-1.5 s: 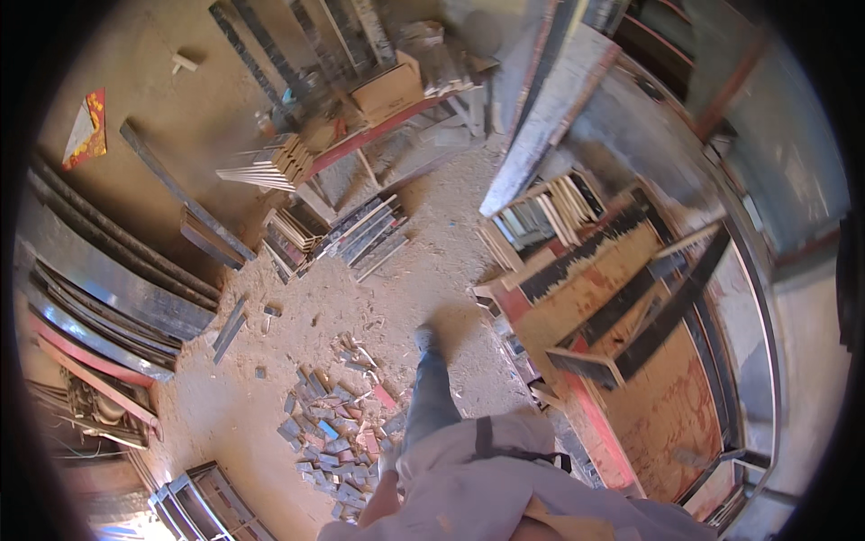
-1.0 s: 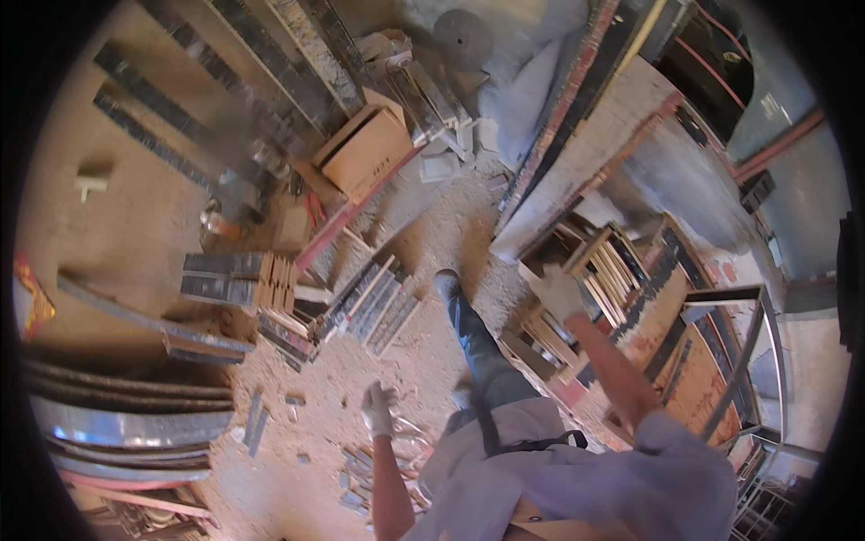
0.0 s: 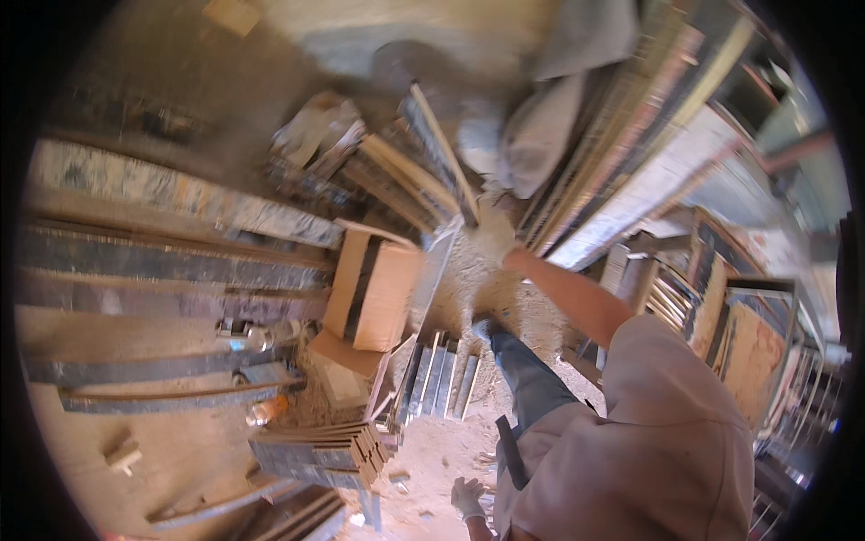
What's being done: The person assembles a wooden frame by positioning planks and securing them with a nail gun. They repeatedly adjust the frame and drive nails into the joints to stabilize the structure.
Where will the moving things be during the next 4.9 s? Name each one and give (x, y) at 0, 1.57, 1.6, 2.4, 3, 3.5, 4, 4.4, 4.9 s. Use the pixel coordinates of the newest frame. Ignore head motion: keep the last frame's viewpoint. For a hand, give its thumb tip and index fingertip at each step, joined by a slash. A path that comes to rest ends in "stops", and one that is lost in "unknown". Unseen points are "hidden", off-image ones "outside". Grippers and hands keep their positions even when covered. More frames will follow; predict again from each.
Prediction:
bundle of black-faced plywood strips: (361, 420) (361, 420) (361, 420) (361, 420) (354, 413) (355, 410) (355, 412) (364, 485) outside
left hand: (457, 479)/(462, 478) (524, 500)/(525, 496) (522, 505)/(524, 500) (453, 511)/(452, 510) (443, 515)/(443, 511) (447, 514)/(446, 511) (445, 515)/(445, 511) (434, 505)/(439, 499) outside/(446, 521)
right hand: (462, 225)/(474, 208) (739, 402)/(736, 405) (725, 406)/(723, 409) (395, 433)/(393, 408) (391, 412)/(383, 398) (391, 411)/(391, 396) (389, 408)/(388, 399) (403, 488)/(411, 480) outside/(505, 522)

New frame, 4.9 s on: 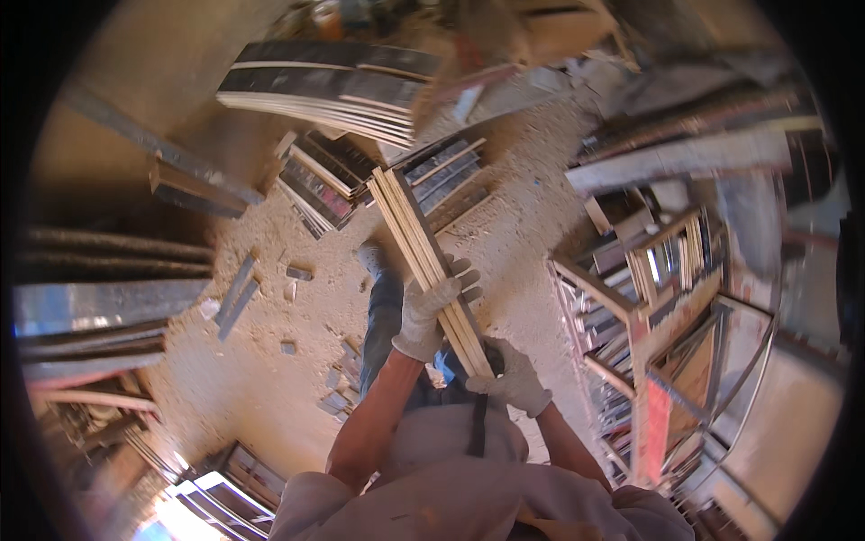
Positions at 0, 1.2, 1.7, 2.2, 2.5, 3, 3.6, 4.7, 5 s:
bundle of black-faced plywood strips: (428, 273) (350, 329) (332, 319) (353, 312) (414, 290) (652, 443) (672, 489) (671, 407) (679, 420)
narrow dark plywood strips: hidden (362, 215) (340, 169) (371, 212) (449, 267) hidden hidden hidden hidden
left hand: (453, 278)/(450, 253) (358, 328)/(362, 331) (348, 330)/(356, 333) (364, 312)/(369, 317) (424, 287)/(429, 281) (628, 476)/(645, 444) (655, 492)/(655, 481) (662, 398)/(663, 388) (663, 446)/(672, 441)
right hand: (470, 383)/(487, 334) (380, 250)/(400, 239) (353, 191)/(362, 181) (394, 230)/(393, 247) (485, 339)/(489, 335) (583, 465)/(604, 444) (638, 494)/(634, 487) (561, 529)/(555, 529) (593, 513)/(588, 514)

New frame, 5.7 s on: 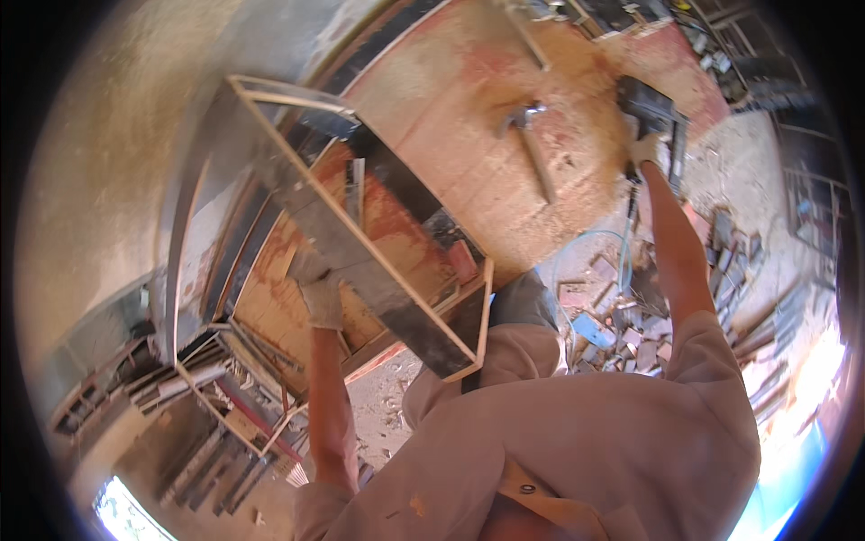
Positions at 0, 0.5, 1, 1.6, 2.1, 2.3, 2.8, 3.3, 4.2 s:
black pneumatic nail gun: (651, 119) (622, 158) (627, 303) (586, 293) (579, 270) (575, 267) (578, 268) (564, 280) (521, 324)
short black plywood plank: (304, 268) (350, 261) (368, 242) (400, 219) (398, 233) (414, 248) (403, 252) (396, 255) hidden
left hand: (325, 262)/(324, 247) (362, 243)/(361, 229) (398, 227)/(393, 214) (419, 198)/(422, 185) (424, 207)/(424, 194) (449, 226)/(450, 214) (453, 224)/(447, 212) (442, 247)/(446, 228) unknown
right hand: (629, 124)/(662, 128) (627, 175)/(627, 178) (602, 348)/(610, 334) (572, 335)/(584, 352) (566, 316)/(585, 331) (565, 312)/(580, 329) (569, 318)/(579, 327) (557, 342)/(564, 344) (546, 393)/(545, 372)

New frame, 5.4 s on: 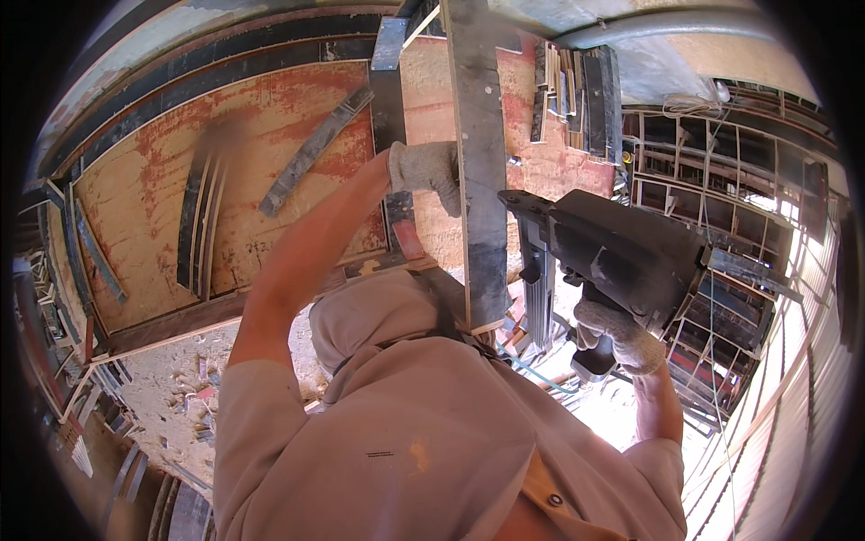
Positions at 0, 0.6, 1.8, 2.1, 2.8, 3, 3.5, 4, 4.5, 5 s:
scuffed dark plywood plank: (314, 150) (314, 150) (314, 150) (321, 138) (374, 66) (424, 74) (435, 78) (441, 68) (427, 72) (440, 92)
right hand: (578, 314)/(585, 304) (586, 307)/(593, 298) (582, 307)/(588, 300) (579, 309)/(585, 285) (571, 315)/(577, 290) (570, 313)/(576, 296) (572, 309)/(579, 306) (576, 320)/(581, 307) (577, 325)/(581, 298) (589, 320)/(597, 319)

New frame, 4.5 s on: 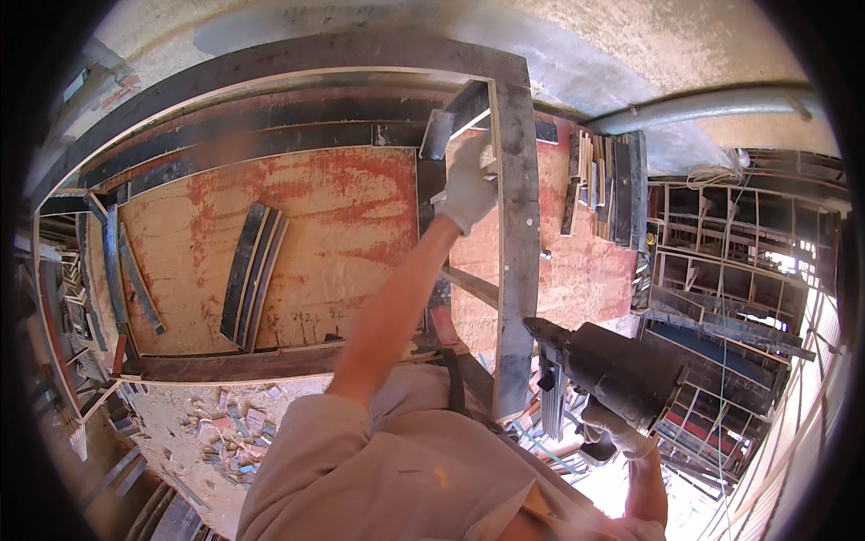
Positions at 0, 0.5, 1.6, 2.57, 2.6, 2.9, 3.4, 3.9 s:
black pneumatic nail gun: (610, 373) (618, 376) (653, 287) (635, 199) (634, 198) (635, 198) (629, 189) (627, 186)
left hand: (493, 169)/(486, 142) (462, 179)/(467, 176) (489, 156)/(532, 160) (475, 160)/(524, 166) (475, 160)/(524, 166) (483, 160)/(521, 162) (473, 160)/(518, 171) (429, 233)/(423, 228)
right hand: (584, 419)/(590, 397) (595, 416)/(601, 416) (626, 340)/(618, 329) (630, 254)/(622, 262) (630, 254)/(620, 262) (630, 254)/(628, 253) (626, 251)/(614, 246) (630, 228)/(637, 240)

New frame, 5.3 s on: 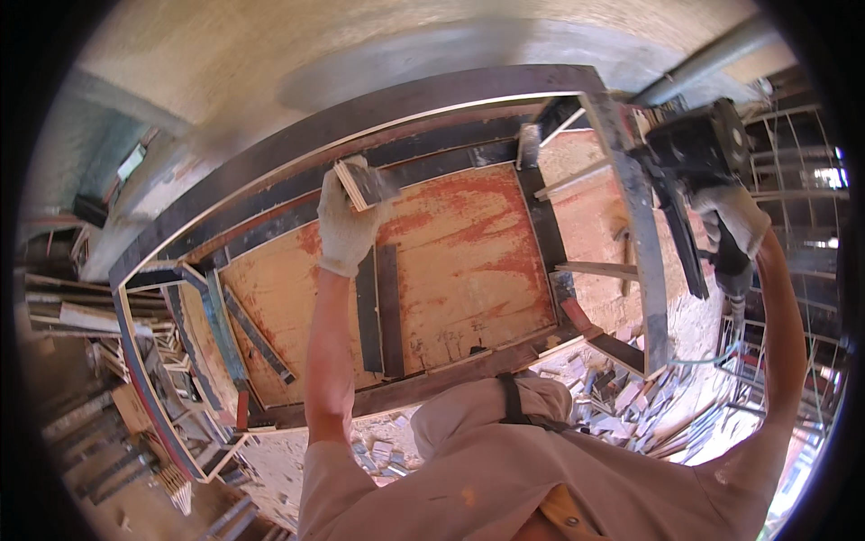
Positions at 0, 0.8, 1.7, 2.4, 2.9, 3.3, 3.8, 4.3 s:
black pneumatic nail gun: (693, 165) (690, 168) (696, 171) (567, 39) (541, 34) (541, 43) (547, 48) (537, 73)
black plywood strip with pale edge: (362, 184) (455, 131) (487, 128) (479, 128) (476, 125) (476, 123) (471, 128) (447, 148)
black plywood strip: (366, 311) (366, 311) (366, 311) (366, 311) (366, 311) (366, 311) (366, 311) (358, 282)
left hand: (387, 202)/(361, 161) (454, 142)/(436, 120) (476, 119)/(461, 105) (477, 118)/(464, 95) (481, 119)/(470, 100) (484, 117)/(474, 106) (476, 132)/(461, 105) (378, 285)/(343, 285)
right hand: (695, 203)/(699, 205) (688, 213)/(682, 201) (694, 216)/(692, 209) (590, 73)/(604, 88) (583, 52)/(567, 67) (567, 80)/(586, 84) (580, 74)/(572, 80) (566, 95)/(581, 98)

